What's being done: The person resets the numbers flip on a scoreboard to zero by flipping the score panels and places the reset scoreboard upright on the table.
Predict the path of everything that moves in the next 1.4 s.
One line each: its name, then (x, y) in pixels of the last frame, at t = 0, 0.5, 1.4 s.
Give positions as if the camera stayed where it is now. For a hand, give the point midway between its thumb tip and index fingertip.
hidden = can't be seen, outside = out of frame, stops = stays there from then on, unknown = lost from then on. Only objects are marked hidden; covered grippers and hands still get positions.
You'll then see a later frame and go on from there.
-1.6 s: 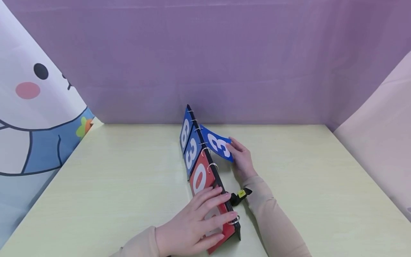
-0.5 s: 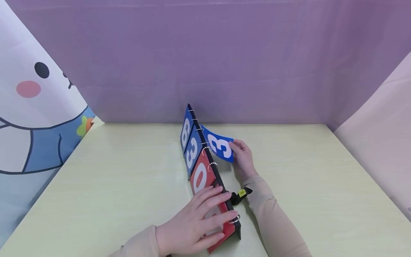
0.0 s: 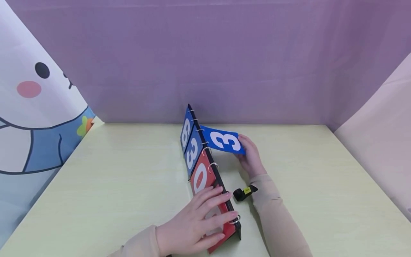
blue 3/4 number card: (223, 141) (228, 131) (221, 111)
right hand: (236, 135) (249, 122) (207, 137)

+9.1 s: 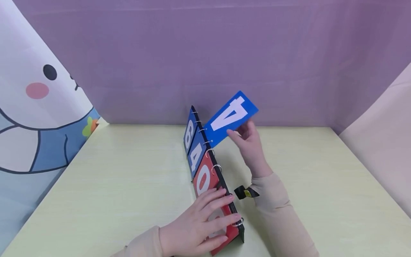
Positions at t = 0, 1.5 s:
blue 4/5 number card: (230, 117) (184, 157)
right hand: (230, 121) (192, 156)

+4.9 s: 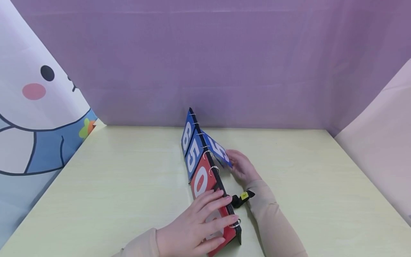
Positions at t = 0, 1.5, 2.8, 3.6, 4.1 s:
blue 5/6 number card: (218, 150) (219, 148) (228, 136) (228, 121) (217, 113)
right hand: (225, 152) (226, 146) (248, 127) (217, 132) (206, 143)

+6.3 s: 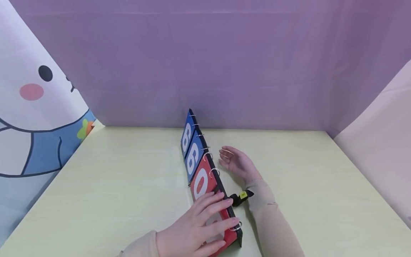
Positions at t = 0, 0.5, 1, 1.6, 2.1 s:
right hand: (223, 147) (214, 153) (216, 157) (224, 153) (222, 156)

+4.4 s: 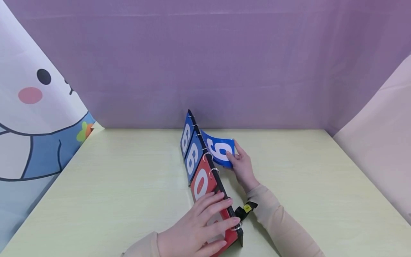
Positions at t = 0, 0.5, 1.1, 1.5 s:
blue 6/7 number card: (220, 150) (218, 148) (225, 140) (228, 130)
right hand: (230, 145) (226, 147) (242, 133) (247, 122)

